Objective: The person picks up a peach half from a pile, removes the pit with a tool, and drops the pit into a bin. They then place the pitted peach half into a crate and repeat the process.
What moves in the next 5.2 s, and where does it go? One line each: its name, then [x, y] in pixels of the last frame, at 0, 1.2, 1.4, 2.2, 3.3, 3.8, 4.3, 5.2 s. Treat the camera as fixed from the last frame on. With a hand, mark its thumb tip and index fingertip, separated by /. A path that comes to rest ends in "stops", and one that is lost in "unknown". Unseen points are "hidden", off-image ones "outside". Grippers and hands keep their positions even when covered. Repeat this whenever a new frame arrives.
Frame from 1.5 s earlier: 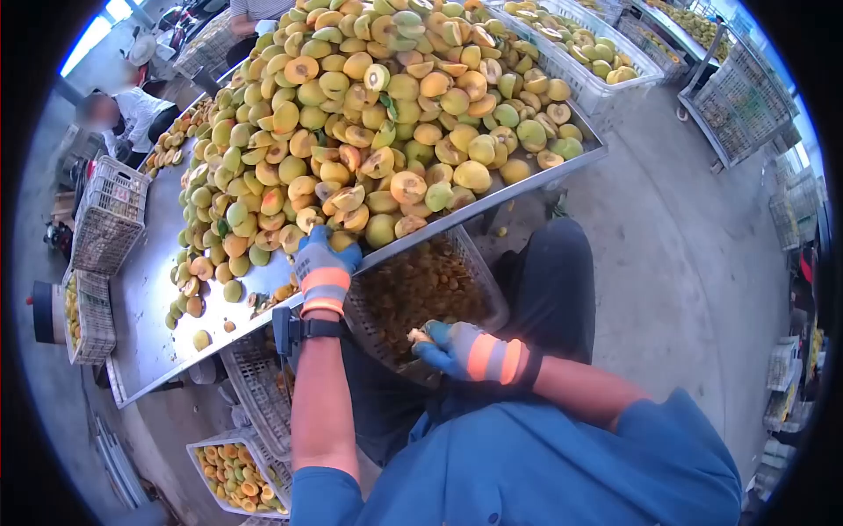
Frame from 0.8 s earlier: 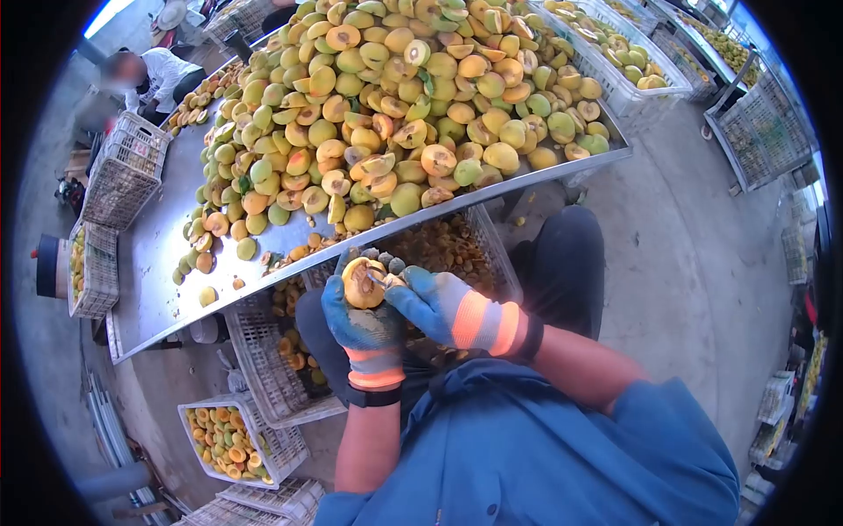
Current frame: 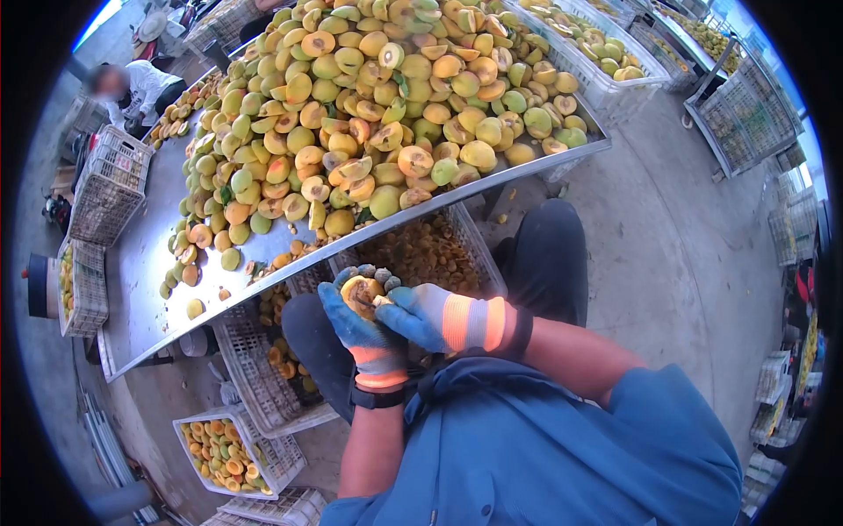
metal loop pitting tool: [379, 301] [378, 313] [412, 320] [425, 252] [380, 297] [379, 303] [380, 310] [404, 318]
yellow-orange peach half: [361, 296] [362, 300] [276, 336] hidden hidden hidden hidden hidden
yellow peach half: [356, 170] [356, 170] [356, 170] [374, 174] [358, 300] [362, 296] [367, 300] [391, 296]
left hand: [320, 285]/[355, 273] [328, 284]/[363, 274] [258, 326]/[254, 319] [381, 182]/[351, 175] [335, 296]/[354, 278] [337, 280]/[365, 278] [336, 288]/[366, 283] [352, 280]/[387, 278]
right hand: [385, 318]/[385, 322] [393, 321]/[407, 342] [410, 327]/[426, 323] [428, 270]/[430, 275] [384, 317]/[380, 312] [381, 320]/[381, 322] [385, 323]/[391, 330] [401, 311]/[417, 332]

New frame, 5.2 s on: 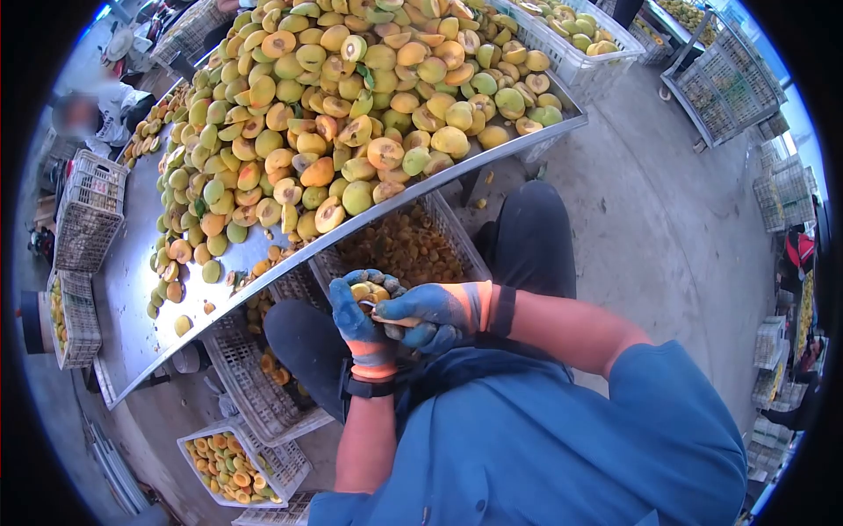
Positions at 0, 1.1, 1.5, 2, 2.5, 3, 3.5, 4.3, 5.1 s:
metal loop pitting tool: [385, 317] [377, 335] [389, 297] [402, 296] [367, 255] [353, 278] [356, 296] [364, 307] [383, 324]
yellow peach half: [369, 296] [360, 310] [259, 351] hidden hidden hidden hidden hidden hidden
yellow-orange peach half: [329, 214] [329, 214] [329, 214] [326, 208] [307, 225] [325, 285] [334, 296] [348, 297] [369, 299]
left hand: [328, 283]/[364, 277] [318, 288]/[359, 288] [256, 333]/[248, 329] [341, 212]/[310, 202] [302, 228]/[295, 218] [297, 285]/[317, 259] [318, 291]/[325, 275] [316, 299]/[340, 282] [334, 298]/[362, 280]
right hand: [380, 310]/[399, 330] [373, 324]/[393, 353] [393, 307]/[401, 309] [405, 308]/[414, 305] [376, 277]/[375, 274] [362, 297]/[357, 285] [368, 322]/[364, 311] [366, 323]/[366, 327] [380, 316]/[399, 338]

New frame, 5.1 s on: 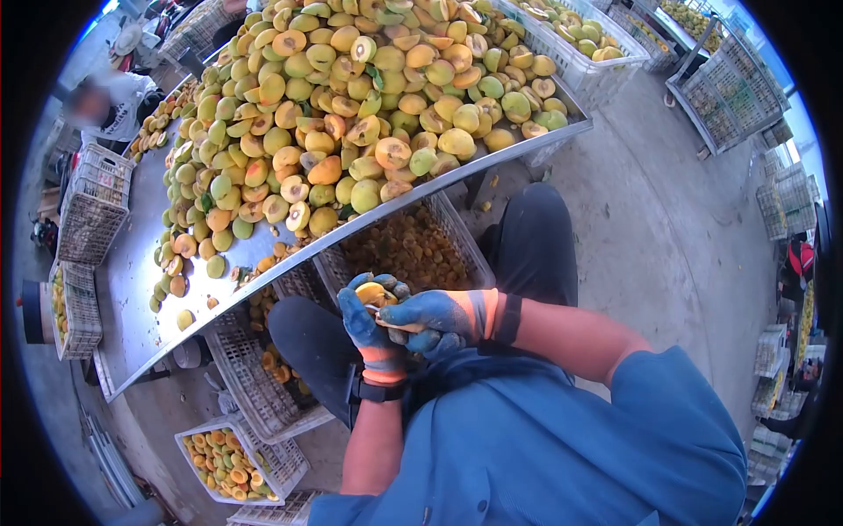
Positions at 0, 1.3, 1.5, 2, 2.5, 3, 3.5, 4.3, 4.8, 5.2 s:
metal loop pitting tool: [387, 321] [399, 248] [370, 253] [369, 288] [371, 288] [374, 295] [377, 301] [385, 301] [386, 306] [389, 309]
green-skinned peach half: [366, 196] [330, 218] [339, 258] [353, 283] [352, 283] [360, 288] [364, 293] [373, 290] [380, 294] [386, 295]
left hand: [339, 294]/[367, 277] [300, 227]/[315, 195] [322, 254]/[335, 230] [344, 282]/[341, 263] [360, 276]/[338, 262] [371, 282]/[354, 273] [335, 285]/[357, 277] [345, 287]/[364, 277] [346, 282]/[375, 277] [353, 285]/[385, 280]
right hand: [384, 313]/[403, 335] [405, 269]/[402, 268] [378, 270]/[378, 271] [381, 312]/[379, 307] [382, 311]/[379, 304] [381, 321]/[379, 315] [392, 324]/[380, 320] [386, 316]/[397, 331] [384, 314]/[403, 332] [393, 314]/[411, 334]

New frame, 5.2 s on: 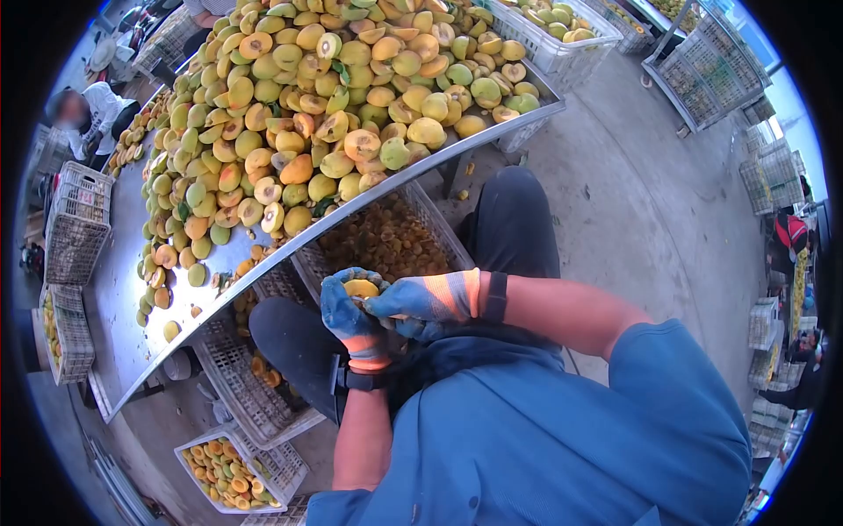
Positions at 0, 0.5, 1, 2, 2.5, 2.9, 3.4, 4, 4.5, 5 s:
metal loop pitting tool: [365, 302] [372, 307] [380, 313] [376, 281] [331, 265] [343, 278] [343, 294] [362, 312] [356, 325] [377, 308]
pale yellow peach half: [273, 217] [273, 217] [273, 217] [274, 211] [308, 262] [323, 278] [329, 286] [345, 289] [336, 297] hidden
left hand: [327, 281]/[359, 274] [337, 277]/[365, 275] [325, 274]/[361, 268] [287, 208]/[262, 207] [283, 262]/[302, 240] [296, 284]/[310, 255] [293, 281]/[319, 266] [307, 272]/[338, 267] [302, 275]/[330, 273] [262, 240]/[249, 238]
right hand: [369, 308]/[388, 326] [371, 308]/[390, 329] [376, 305]/[393, 330] [380, 297]/[390, 296] [347, 286]/[338, 282] [350, 297]/[349, 291] [356, 315]/[354, 310] [361, 305]/[383, 328] [351, 312]/[375, 341] [378, 313]/[394, 309]

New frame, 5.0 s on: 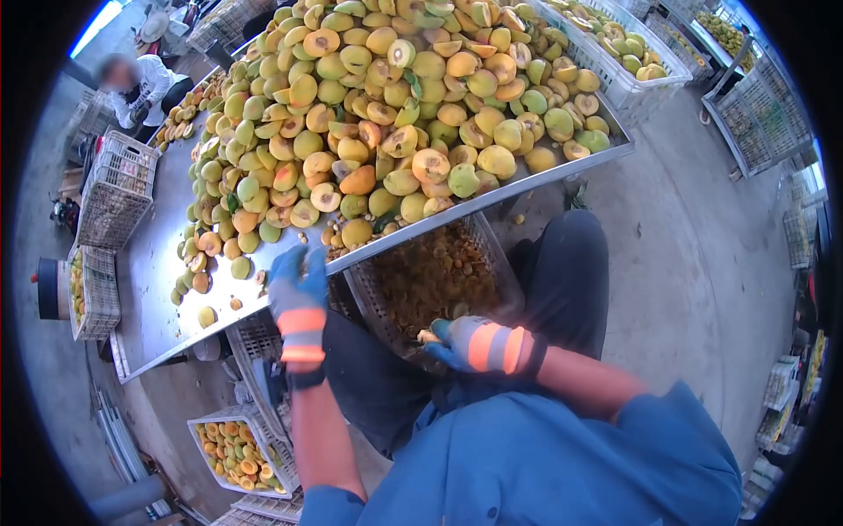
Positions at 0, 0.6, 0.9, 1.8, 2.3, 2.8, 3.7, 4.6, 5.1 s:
metal loop pitting tool: [427, 337] [425, 303] [385, 299] [406, 326] [409, 334] [412, 335] [435, 348] [434, 319] [432, 297]
golden peach half: [356, 233] [312, 240] [349, 294] [384, 328] [394, 324] [402, 324] [422, 327] hidden hidden
left hand: [318, 254]/[303, 248] [287, 244]/[308, 221] [312, 293]/[348, 267] [349, 306]/[385, 299] [349, 311]/[391, 306] [360, 309]/[402, 307] [385, 306]/[426, 309] [351, 210]/[331, 196] [355, 217]/[338, 200]
right hand: [428, 344]/[443, 338] [429, 323]/[436, 321] [397, 318]/[404, 314] [407, 333]/[410, 352] [425, 358]/[417, 350] [419, 341]/[434, 365] [434, 339]/[443, 368] [433, 331]/[446, 315] [433, 321]/[440, 308]

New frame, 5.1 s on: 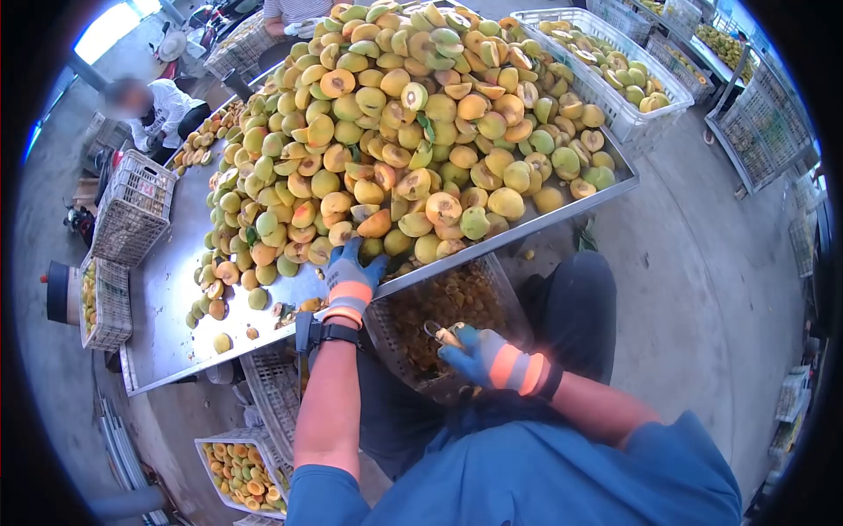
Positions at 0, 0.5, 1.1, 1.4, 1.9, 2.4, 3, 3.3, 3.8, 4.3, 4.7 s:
metal loop pitting tool: [444, 335] [444, 334] [415, 345] [411, 353] [406, 363] [407, 367] [409, 371] [413, 368] [412, 373] [413, 384] [421, 385]
small greenish peach half: [369, 247] [353, 266] [390, 348] [394, 354] [389, 366] [394, 364] [395, 367] [402, 362] [403, 366] [405, 375] [418, 376]
left hand: [371, 256]/[354, 240] [334, 268]/[348, 251] [365, 352]/[382, 320] [368, 346]/[393, 332] [368, 354]/[387, 340] [399, 351]/[399, 349] [401, 356]/[399, 349] [407, 351]/[400, 348] [382, 351]/[399, 345] [373, 356]/[404, 361] [392, 356]/[416, 364]
right hand: [444, 358]/[452, 345] [448, 357]/[449, 353] [417, 364]/[422, 355] [416, 379]/[417, 367] [412, 375]/[411, 390] [418, 397]/[403, 382] [417, 396]/[404, 385] [422, 394]/[409, 383] [411, 389]/[402, 393] [417, 396]/[419, 411] [421, 394]/[421, 401]

